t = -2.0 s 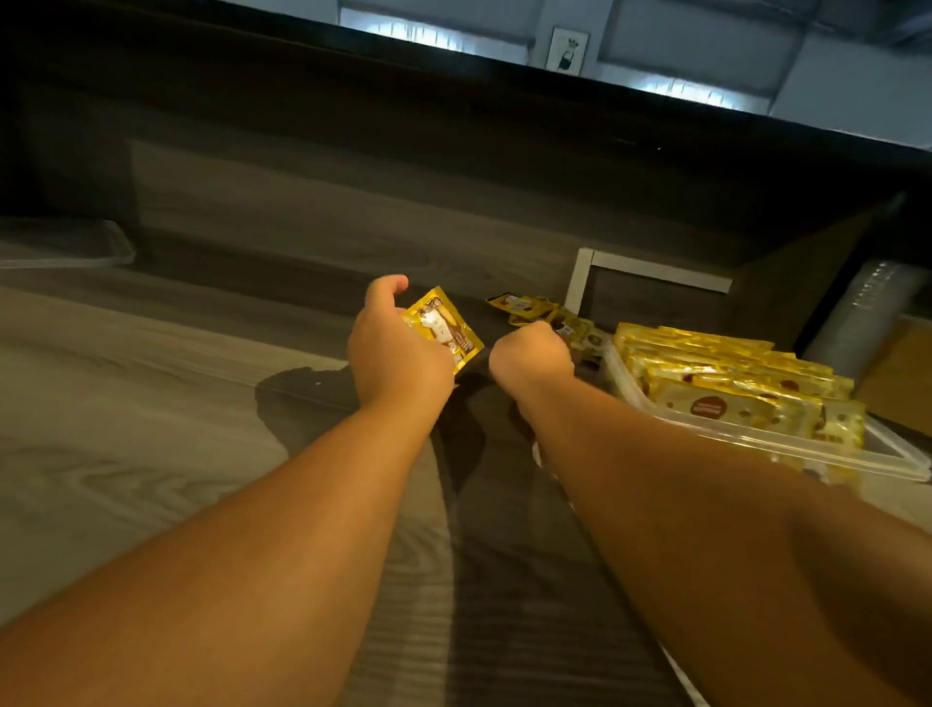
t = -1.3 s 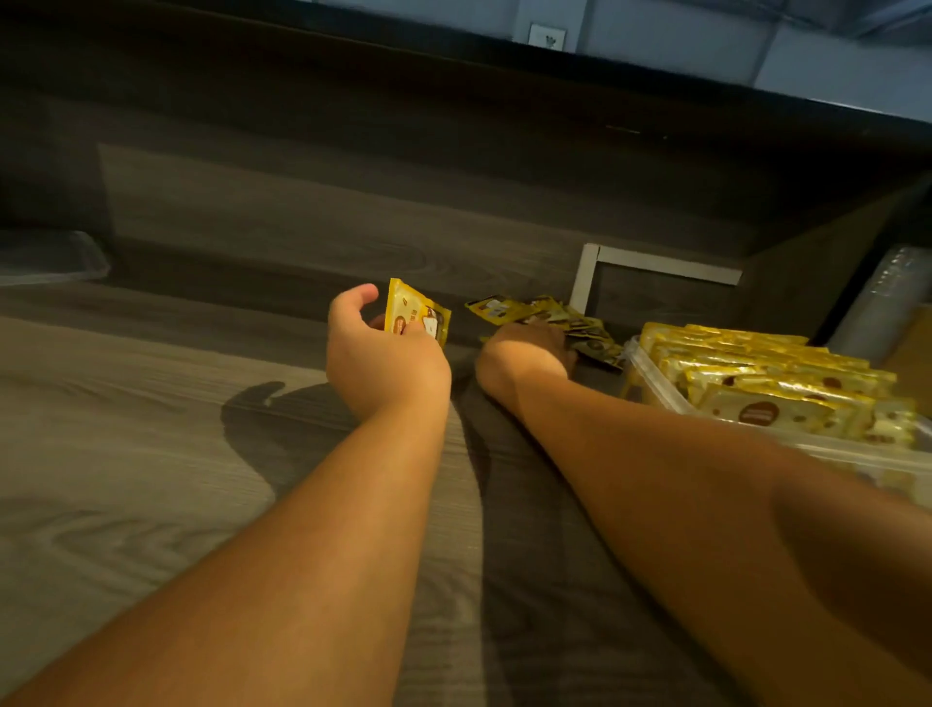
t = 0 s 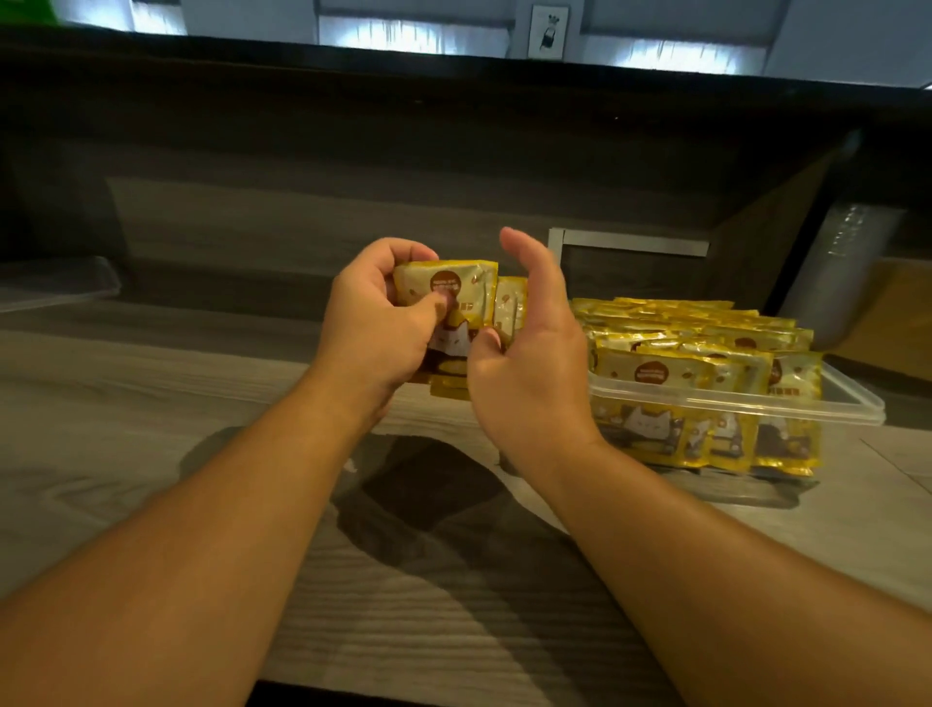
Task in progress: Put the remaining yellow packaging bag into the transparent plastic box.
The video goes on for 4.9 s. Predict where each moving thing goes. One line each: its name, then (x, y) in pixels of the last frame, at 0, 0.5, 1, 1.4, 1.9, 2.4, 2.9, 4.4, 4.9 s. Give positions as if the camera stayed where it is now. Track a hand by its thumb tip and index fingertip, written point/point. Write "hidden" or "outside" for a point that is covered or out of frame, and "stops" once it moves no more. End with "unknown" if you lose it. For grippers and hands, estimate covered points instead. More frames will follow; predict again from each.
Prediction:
yellow snack packet: (446, 313) (638, 249) (725, 309) (687, 356) (660, 359) (659, 383) hidden hidden hidden
yellow snack packet: (507, 313) (725, 250) (792, 310) (746, 351) (842, 303) (731, 387) (742, 404) hidden hidden
left hand: (440, 286)/(437, 249) (654, 225)/(666, 151) (713, 312)/(749, 236) (686, 357)/(703, 324) (653, 361)/(653, 335) (697, 345)/(702, 319) (717, 416)/(713, 403) (442, 373)/(445, 335) (443, 332)/(453, 307)
right hand: (470, 335)/(501, 227) (641, 270)/(668, 195) (733, 334)/(759, 224) (730, 358)/(708, 300) (881, 248)/(881, 216) (741, 362)/(729, 324) (731, 399)/(725, 409) (471, 377)/(446, 334) (503, 342)/(513, 331)

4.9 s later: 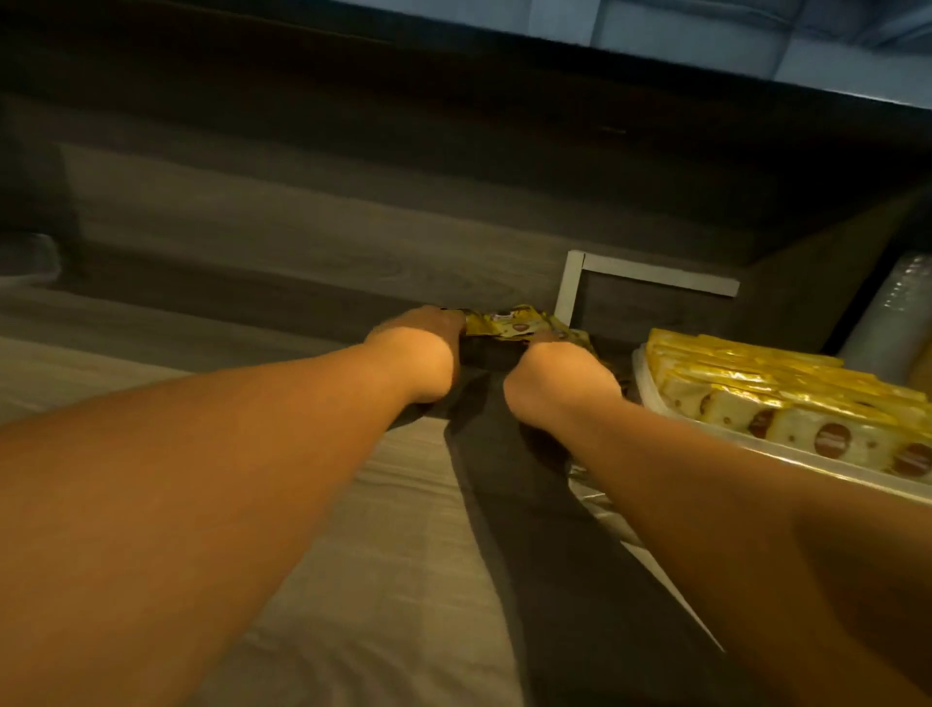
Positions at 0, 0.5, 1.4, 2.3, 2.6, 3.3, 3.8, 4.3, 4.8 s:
yellow snack packet: (469, 322) (448, 324) (512, 482) outside outside outside outside outside outside
yellow snack packet: hidden hidden (553, 472) outside outside outside outside outside outside
left hand: (446, 358)/(458, 329) (459, 350)/(461, 331) (442, 436)/(466, 354) (856, 386)/(805, 310) (908, 413)/(909, 390) outside (927, 397)/(928, 406) outside outside
right hand: (520, 378)/(530, 364) (473, 337)/(493, 331) (586, 484)/(576, 358) outside outside outside outside outside outside

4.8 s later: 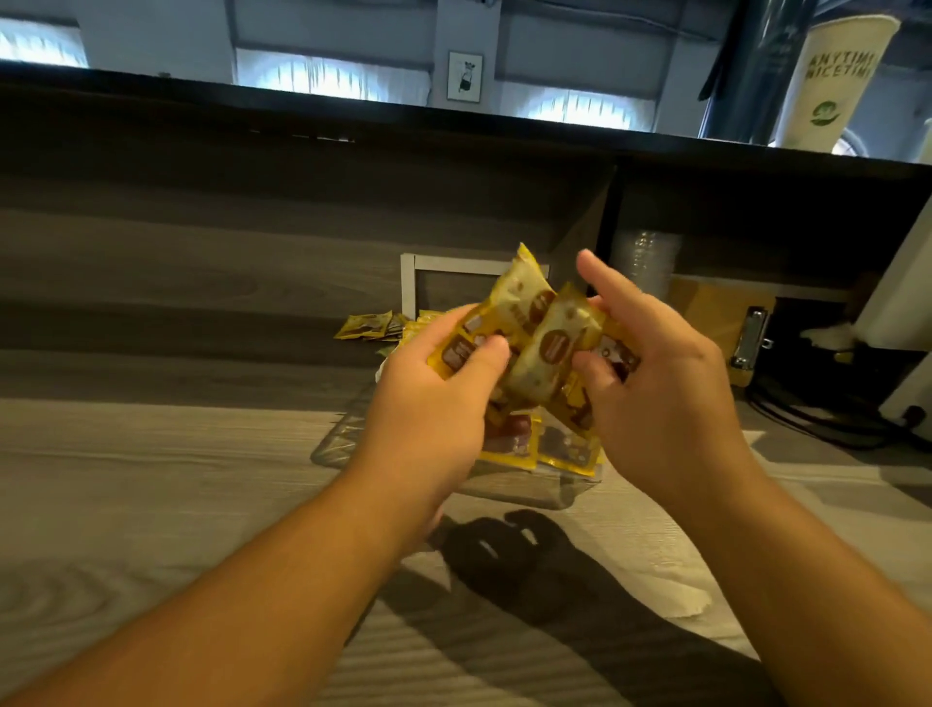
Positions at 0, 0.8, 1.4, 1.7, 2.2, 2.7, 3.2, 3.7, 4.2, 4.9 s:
transparent plastic box: (517, 430) (517, 430) (517, 430) (517, 430) (517, 430) (415, 405) (166, 372) (153, 378) stops
yellow snack packet: (495, 318) (527, 311) (524, 346) (513, 380) (509, 390) hidden hidden hidden hidden hidden
yellow snack packet: (568, 357) (609, 314) (579, 349) (559, 393) (542, 402) (460, 402) (203, 381) (177, 374) stops
yellow snack packet: hidden hidden hidden hidden hidden hidden hidden (342, 308) (369, 320) (411, 404)
yellow snack packet: hidden hidden hidden hidden hidden hidden hidden (409, 347) (420, 374) (474, 349)
left hand: (502, 325)/(512, 308) (536, 326)/(538, 255) (529, 348)/(562, 325) (524, 369)/(534, 343) (531, 376)/(519, 374) (436, 403)/(438, 344) (167, 385)/(191, 289) (370, 364)/(369, 321) (402, 353)/(376, 323) (394, 390)/(393, 332)
right hand: (580, 350)/(585, 239) (595, 325)/(647, 253) (582, 358)/(600, 309) (567, 359)/(566, 329) (561, 365)/(541, 348) (481, 382)/(449, 340) (334, 365)/(313, 318) (404, 381)/(396, 346) (423, 374)/(444, 366) (475, 352)/(476, 328)

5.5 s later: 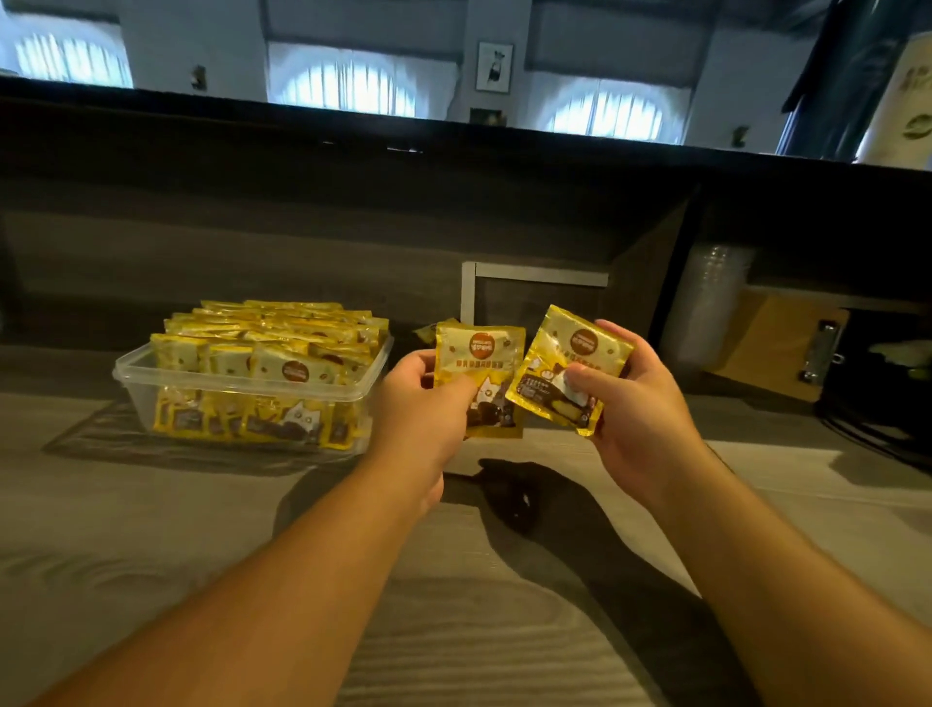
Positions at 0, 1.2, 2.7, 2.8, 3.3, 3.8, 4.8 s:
yellow snack packet: (479, 378) (298, 305) (255, 299) (273, 316) (271, 373) hidden hidden
yellow snack packet: (568, 370) (354, 304) (278, 302) (285, 318) (287, 374) hidden hidden
yellow snack packet: (437, 332) (437, 332) (437, 332) (437, 332) (437, 332) (455, 331) (488, 433)
yellow snack packet: (474, 336) (474, 336) (474, 336) (474, 336) (474, 336) (482, 333) (516, 436)
left hand: (468, 370)/(455, 346) (298, 298)/(309, 276) (237, 292)/(255, 229) (248, 307)/(277, 251) (246, 358)/(274, 337) (392, 324)/(413, 305) (477, 436)/(463, 385)
right hand: (566, 368)/(593, 321) (354, 294)/(354, 274) (279, 274)/(253, 242) (281, 287)/(254, 256) (290, 344)/(263, 343) (425, 351)/(423, 341) (497, 464)/(483, 408)

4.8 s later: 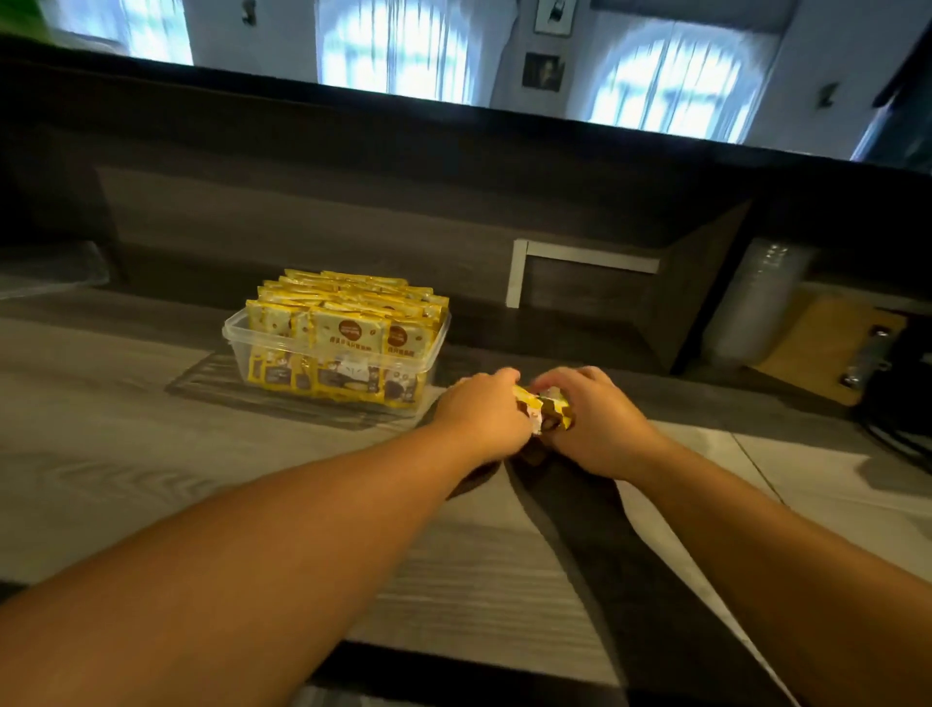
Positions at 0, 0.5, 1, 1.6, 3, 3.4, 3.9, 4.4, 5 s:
transparent plastic box: (342, 347) (342, 347) (342, 347) (342, 347) (342, 347) (342, 347) (342, 347) (335, 353) (410, 382)
yellow snack packet: (530, 408) (475, 467) (294, 360) (251, 276) (304, 350) (309, 354) hidden hidden hidden
yellow snack packet: (553, 413) (499, 457) (367, 336) (285, 304) (309, 349) (331, 356) (317, 350) hidden hidden
left hand: (523, 412)/(513, 365) (475, 476)/(473, 393) (298, 352)/(308, 308) (243, 270)/(268, 240) (298, 355)/(329, 293) (320, 335)/(347, 312) (323, 303)/(312, 294) (315, 365)/(322, 352) (414, 386)/(403, 366)
right hand: (539, 438)/(530, 388) (482, 484)/(485, 440) (413, 308)/(403, 293) (329, 283)/(327, 276) (335, 330)/(318, 302) (367, 334)/(354, 320) (348, 330)/(349, 324) (359, 374)/(354, 363) (441, 399)/(456, 407)

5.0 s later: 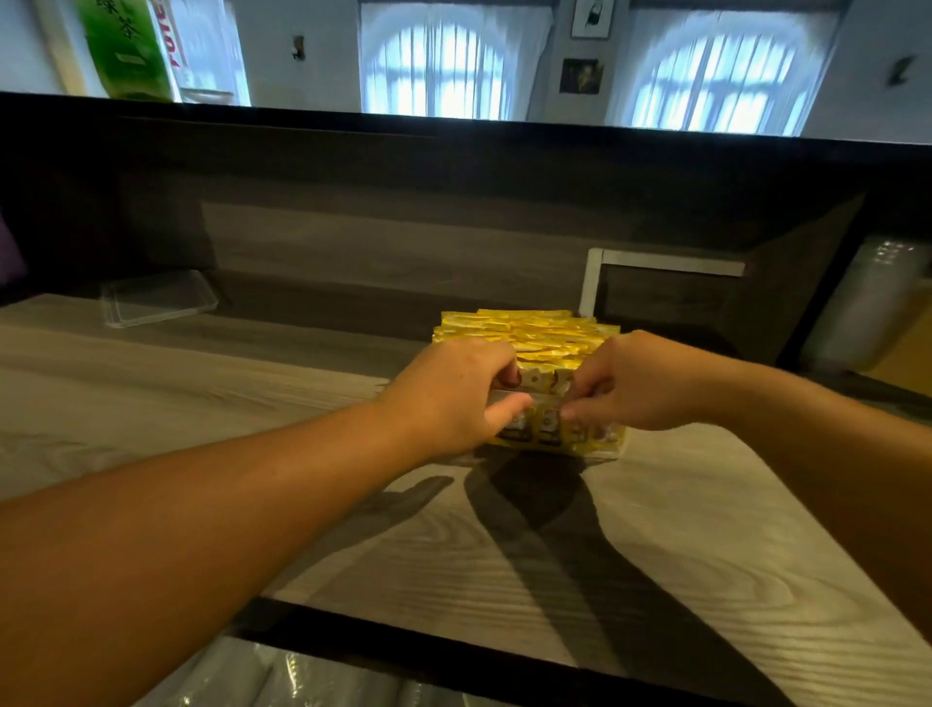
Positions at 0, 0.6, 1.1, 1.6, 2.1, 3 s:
transparent plastic box: (527, 396) (557, 404) stops
left hand: (530, 400)/(515, 380) (541, 398)/(553, 311) (525, 418)/(544, 305) (544, 401)/(541, 316) (528, 430)/(551, 317) (583, 385)/(559, 295)
right hand: (556, 413)/(568, 420) (573, 410)/(540, 305) (587, 407)/(548, 316) (581, 397)/(543, 318) (580, 440)/(543, 329) (565, 393)/(578, 299)

